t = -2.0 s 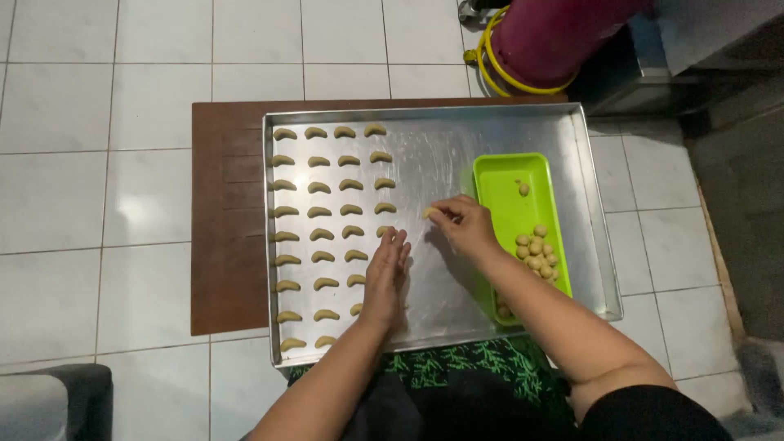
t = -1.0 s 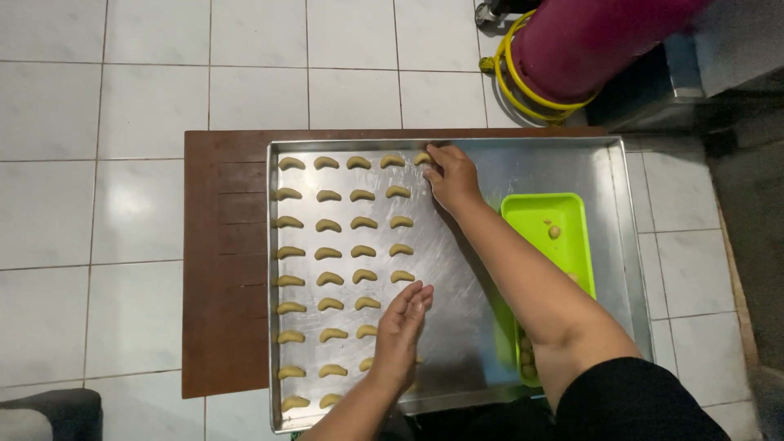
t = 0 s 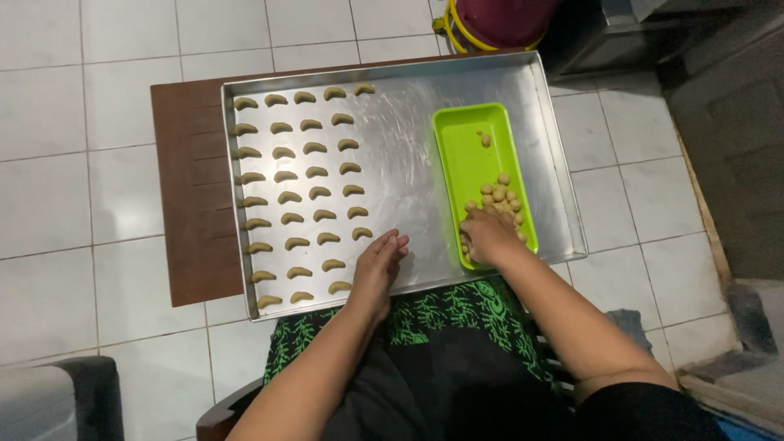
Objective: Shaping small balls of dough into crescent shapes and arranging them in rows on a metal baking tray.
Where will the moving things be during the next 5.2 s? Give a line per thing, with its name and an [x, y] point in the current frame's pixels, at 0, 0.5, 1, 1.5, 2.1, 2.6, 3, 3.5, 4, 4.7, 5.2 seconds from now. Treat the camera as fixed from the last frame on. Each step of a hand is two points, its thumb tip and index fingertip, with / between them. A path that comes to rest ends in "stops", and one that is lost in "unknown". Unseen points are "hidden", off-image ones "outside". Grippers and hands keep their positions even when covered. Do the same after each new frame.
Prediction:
left hand: [394, 236]/[395, 231] [364, 228]/[406, 225] [323, 241]/[405, 239] [337, 252]/[394, 227] [333, 246]/[409, 224] [346, 244]/[407, 239] [334, 254]/[401, 227] [340, 237]/[415, 246] [326, 257]/[410, 229] [333, 257]/[407, 236] [332, 237]/[390, 219]
right hand: [464, 242]/[465, 238] [382, 290]/[386, 270] [370, 279]/[384, 212] [368, 284]/[408, 210] [376, 274]/[403, 212] [359, 375]/[373, 262] [359, 351]/[382, 248] [356, 302]/[397, 219] [361, 332]/[394, 234] [368, 286]/[403, 211] [348, 347]/[366, 238]

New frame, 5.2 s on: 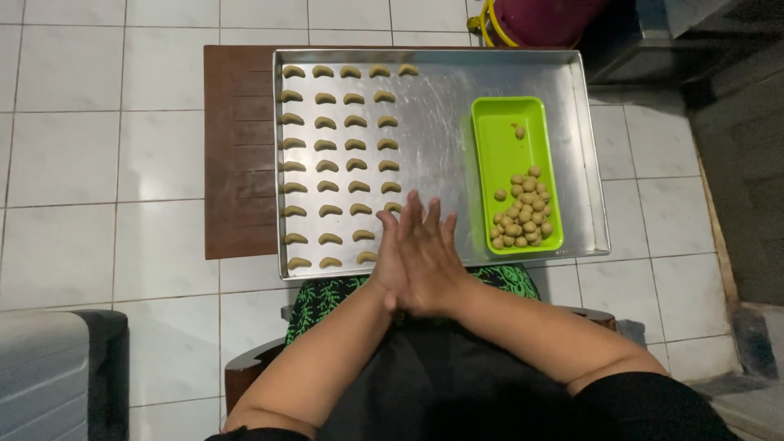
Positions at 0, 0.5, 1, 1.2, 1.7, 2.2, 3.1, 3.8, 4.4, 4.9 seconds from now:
small beige dough piece: hidden hidden hidden hidden hidden hidden hidden [423, 240] [429, 146] [415, 100]
left hand: [376, 201]/[431, 192] [367, 214]/[429, 203] [376, 323]/[397, 207] [369, 198]/[435, 193] [364, 186]/[435, 172] [367, 202]/[430, 182] [362, 201]/[440, 186] [387, 193]/[395, 176] [377, 177]/[372, 167] [390, 185]/[383, 173]
right hand: [379, 310]/[405, 208] [401, 243]/[439, 177] [392, 264]/[430, 184] [405, 223]/[448, 158] [378, 296]/[404, 191] [408, 232]/[450, 158] [392, 259]/[425, 174] [417, 252]/[418, 234] [428, 156]/[433, 146] [416, 111]/[419, 102]

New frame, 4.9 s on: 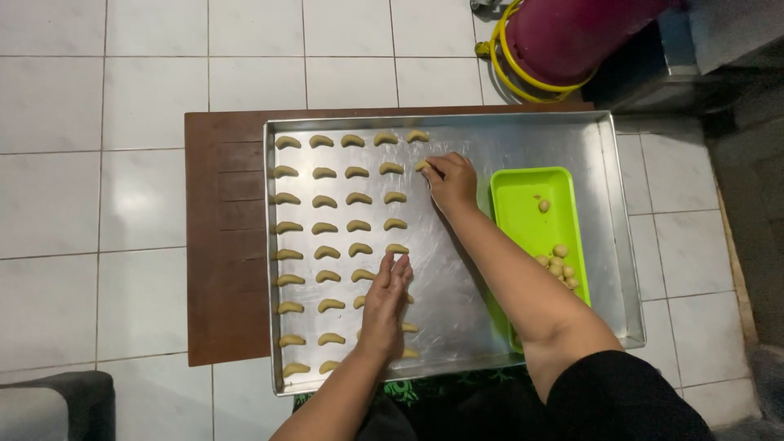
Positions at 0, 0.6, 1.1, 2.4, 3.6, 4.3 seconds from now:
left hand: [397, 277]/[388, 253] [418, 284]/[409, 261] [449, 298]/[439, 283] [372, 323]/[445, 287] [381, 331]/[445, 299] [392, 326]/[469, 306]
right hand: [423, 169]/[426, 159] [472, 209]/[474, 194] [515, 278]/[523, 253] [400, 353]/[446, 277] [408, 351]/[459, 283] [410, 383]/[463, 280]

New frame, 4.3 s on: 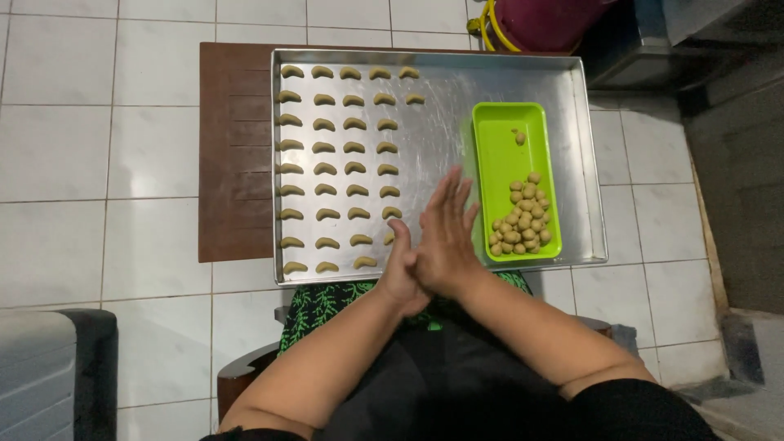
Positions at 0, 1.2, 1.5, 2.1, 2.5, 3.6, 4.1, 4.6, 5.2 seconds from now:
small beige dough piece: hidden hidden hidden hidden [419, 260] [422, 234] [427, 131] [414, 124] [416, 123]
left hand: [381, 212]/[451, 206] [370, 212]/[440, 199] [368, 213]/[436, 182] [369, 212]/[434, 197] [368, 211]/[439, 205] [403, 200]/[402, 187] [393, 193]/[396, 188] [398, 195]/[398, 189] [416, 201]/[418, 197]
right hand: [397, 259]/[445, 179] [409, 245]/[439, 189] [395, 288]/[428, 197] [400, 270]/[431, 191] [405, 249]/[438, 180] [417, 238]/[419, 234] [428, 142]/[431, 132] [417, 136]/[417, 127] [471, 188]/[470, 178]

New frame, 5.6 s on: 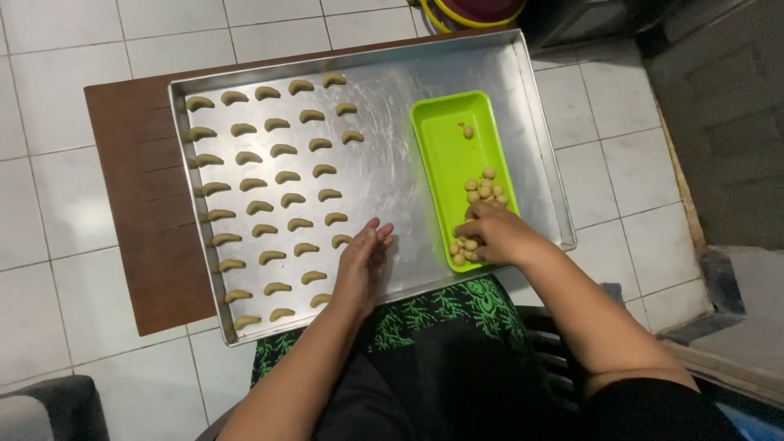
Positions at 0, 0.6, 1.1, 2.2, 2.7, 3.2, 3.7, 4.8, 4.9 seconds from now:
left hand: [372, 230]/[376, 220] [336, 228]/[393, 225] [332, 240]/[395, 221] [322, 243]/[393, 222] [302, 254]/[377, 222] [320, 253]/[383, 223] [338, 392]/[342, 259] [314, 257]/[388, 233] [307, 262]/[377, 230]
right hand: [473, 257]/[458, 233] [373, 282]/[364, 246] [337, 382]/[338, 261] [349, 284]/[389, 195] [352, 388]/[353, 268] [355, 283]/[392, 196] [345, 321]/[378, 221] [351, 371]/[356, 256] [350, 296]/[381, 212]

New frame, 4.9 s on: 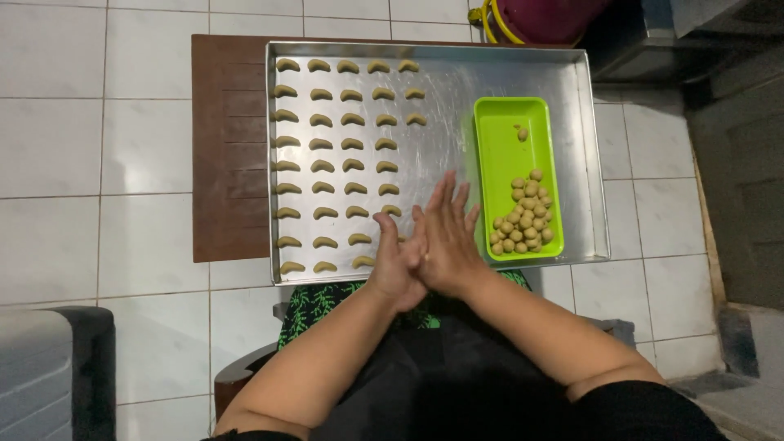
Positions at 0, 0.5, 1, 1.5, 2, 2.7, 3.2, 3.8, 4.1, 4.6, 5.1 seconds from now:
left hand: [370, 215]/[430, 203] [385, 213]/[434, 177] [366, 208]/[438, 193] [373, 208]/[444, 203] [380, 203]/[438, 192] [384, 198]/[438, 189] [372, 206]/[445, 199] [374, 216]/[427, 195] [371, 210]/[439, 194] [365, 211]/[427, 202] [380, 193]/[394, 184]
right hand: [400, 255]/[440, 185] [385, 284]/[426, 187] [391, 308]/[419, 209] [412, 244]/[447, 171] [390, 325]/[409, 211] [388, 315]/[413, 207] [403, 281]/[431, 195] [405, 324]/[415, 212] [402, 316]/[415, 209] [442, 241]/[439, 167] [421, 257]/[421, 243]

